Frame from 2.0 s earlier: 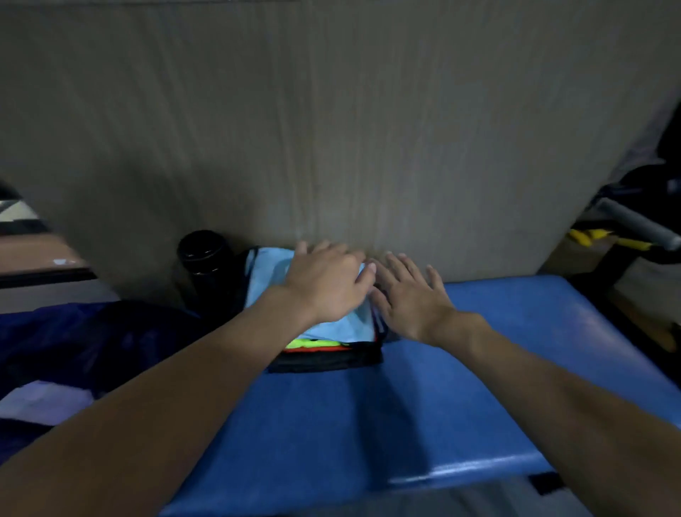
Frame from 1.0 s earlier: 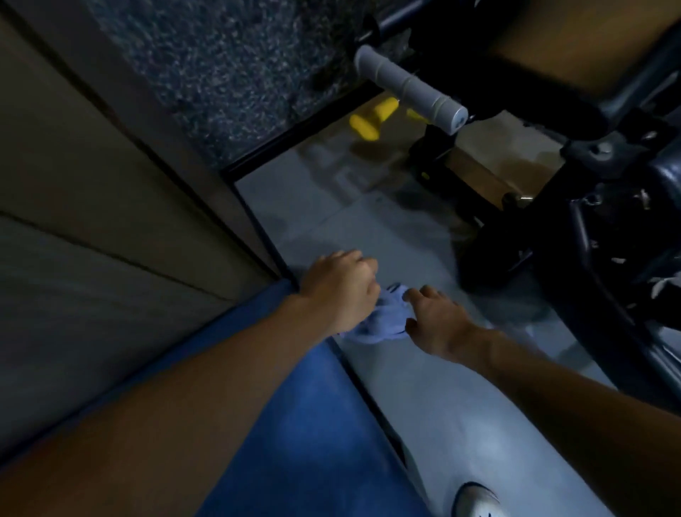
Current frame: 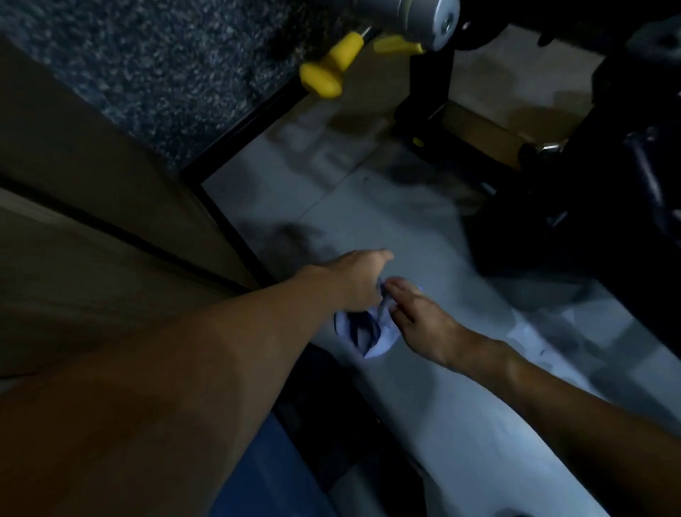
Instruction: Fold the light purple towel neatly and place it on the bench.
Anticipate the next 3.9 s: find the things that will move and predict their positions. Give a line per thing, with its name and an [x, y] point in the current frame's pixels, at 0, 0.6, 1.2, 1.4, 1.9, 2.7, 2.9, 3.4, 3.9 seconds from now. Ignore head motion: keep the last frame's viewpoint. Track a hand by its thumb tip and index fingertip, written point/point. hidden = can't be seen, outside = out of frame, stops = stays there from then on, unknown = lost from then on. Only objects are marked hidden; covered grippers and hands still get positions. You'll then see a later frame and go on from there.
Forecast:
light purple towel: [368, 328] [327, 333] hidden hidden hidden hidden hidden hidden hidden
left hand: [379, 291]/[385, 254] [340, 190]/[305, 219] unknown
right hand: [397, 307]/[385, 296] [358, 305]/[376, 233] unknown

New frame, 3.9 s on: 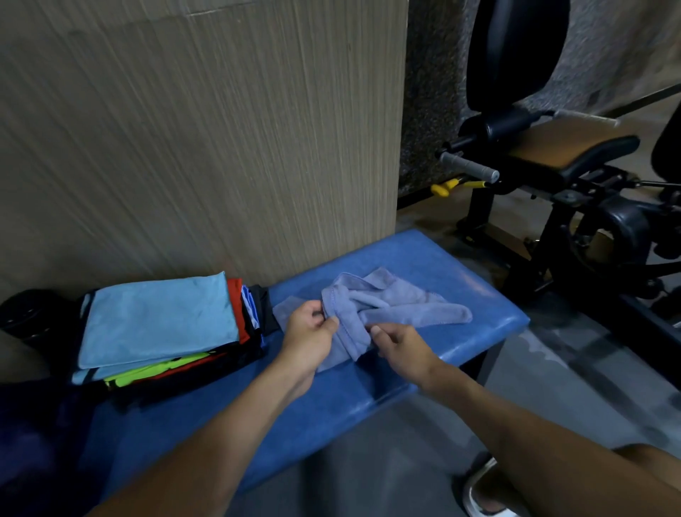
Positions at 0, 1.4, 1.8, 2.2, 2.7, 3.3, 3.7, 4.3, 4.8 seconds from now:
light purple towel: [364, 308] [336, 368] [344, 347] [348, 328] [352, 321] [361, 334] [345, 325] [343, 250] [363, 337]
left hand: [332, 318]/[337, 312] [271, 286]/[285, 293] [226, 279]/[250, 295] [197, 264]/[218, 283] [195, 273]/[192, 249] [194, 290]/[200, 257] [178, 277]/[191, 269] [231, 213]/[228, 214] [291, 357]/[281, 377]
right hand: [374, 329]/[371, 347] [397, 275]/[395, 246] [440, 230]/[428, 228] [454, 231]/[447, 207] [479, 211]/[469, 186] [482, 205]/[473, 168] [491, 203]/[477, 201] [473, 178]/[471, 169] [467, 336]/[446, 337]

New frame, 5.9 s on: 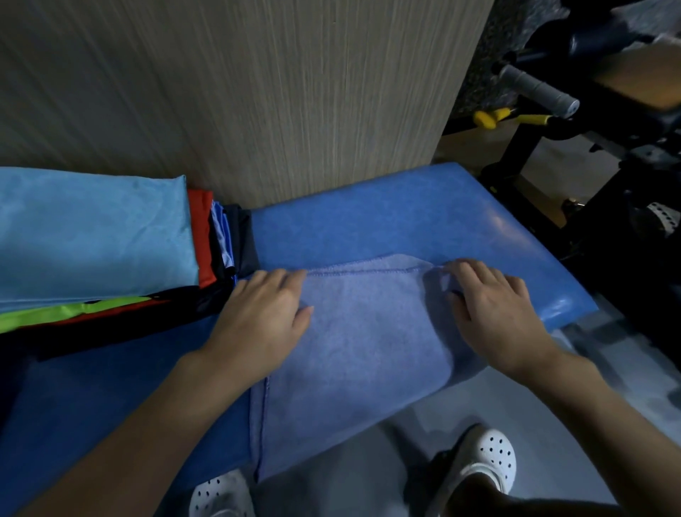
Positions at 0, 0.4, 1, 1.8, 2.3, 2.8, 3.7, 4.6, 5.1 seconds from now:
light purple towel: [362, 352] [360, 350] [369, 351] [359, 355] [358, 359] [371, 352] [378, 352] [553, 461] hidden
left hand: [306, 304]/[300, 276] [310, 304]/[301, 261] [306, 303]/[300, 293] [311, 299]/[292, 288] [306, 303]/[298, 292] [307, 298]/[294, 302] [315, 306]/[289, 304] [190, 234]/[118, 230] unknown
right hand: [453, 296]/[450, 276] [444, 296]/[441, 286] [445, 308]/[473, 303] [422, 325]/[444, 320] [424, 339]/[442, 330] [457, 287]/[468, 288] [474, 273]/[495, 281] outside unknown

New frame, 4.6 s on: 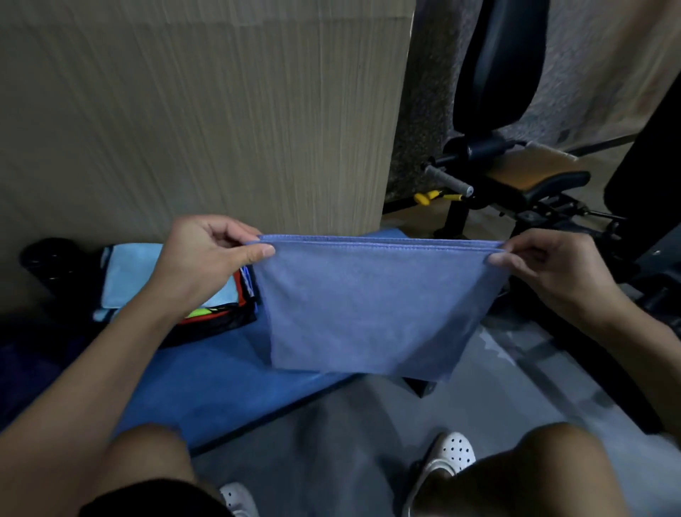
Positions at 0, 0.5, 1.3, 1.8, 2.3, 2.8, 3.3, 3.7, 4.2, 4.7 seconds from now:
light purple towel: [375, 305] [377, 316] [369, 314] [355, 243] [351, 302] [358, 323] stops
left hand: [271, 251]/[264, 246] [237, 226]/[242, 228] [217, 228]/[225, 240] [238, 164]/[245, 174] [274, 329]/[282, 329] [281, 296]/[284, 303] [283, 292]/[283, 301] [287, 292]/[284, 293] [340, 329]/[340, 302] [327, 311]/[330, 297]
right hand: [489, 259]/[497, 261] [515, 234]/[529, 238] [514, 211]/[515, 220] [480, 166]/[474, 171] [445, 314]/[452, 323] [437, 292]/[437, 302] [412, 282]/[415, 287] [409, 287]/[414, 288] [368, 314]/[370, 300] [383, 308]/[395, 304]

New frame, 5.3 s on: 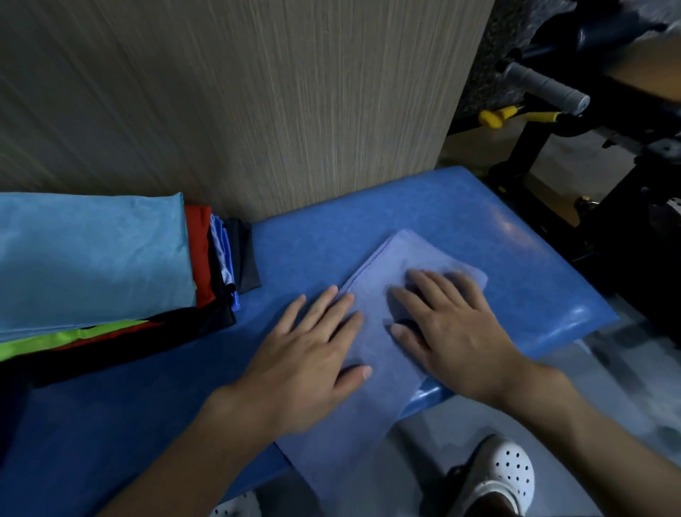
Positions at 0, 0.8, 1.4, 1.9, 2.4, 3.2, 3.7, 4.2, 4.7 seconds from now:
light purple towel: [379, 350] [358, 374] [358, 366] [360, 364] [362, 362] [363, 376] [362, 380] [365, 376] [366, 370]
left hand: [365, 363]/[356, 320] [340, 354]/[327, 340] [313, 301]/[306, 292] [306, 291]/[300, 263] [307, 279]/[308, 258] [302, 316]/[305, 310] [311, 327]/[305, 320] [324, 316]/[313, 282] [337, 336]/[330, 302]
right hand: [398, 323]/[409, 300] [360, 327]/[351, 301] [379, 290]/[391, 291] [386, 280]/[390, 273] [399, 264]/[402, 263] [405, 310]/[400, 306] [393, 316]/[404, 315] [389, 316]/[390, 260] [390, 329]/[389, 294]

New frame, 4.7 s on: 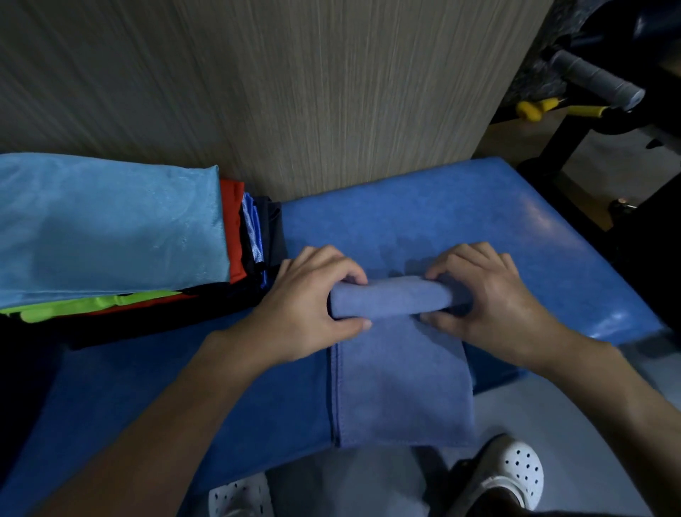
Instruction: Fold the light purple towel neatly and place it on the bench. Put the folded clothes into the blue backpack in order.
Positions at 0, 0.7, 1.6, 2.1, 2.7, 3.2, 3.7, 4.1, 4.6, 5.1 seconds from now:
light purple towel: [400, 357] [401, 361] [414, 357] [414, 383] [32, 516] [12, 472] outside stops
navy blue backpack: hidden hidden hidden outside outside outside outside outside [5, 396] [13, 394]
left hand: [371, 320]/[365, 286] [376, 339]/[359, 306] [395, 365]/[405, 310] [405, 421]/[417, 331] [83, 450]/[43, 385] [28, 445]/[31, 384] outside outside outside outside
right hand: [424, 318]/[426, 282] [431, 332]/[431, 277] [444, 362]/[431, 300] [426, 377]/[447, 262] [108, 433]/[154, 349] [68, 451]/[106, 357] outside outside outside outside

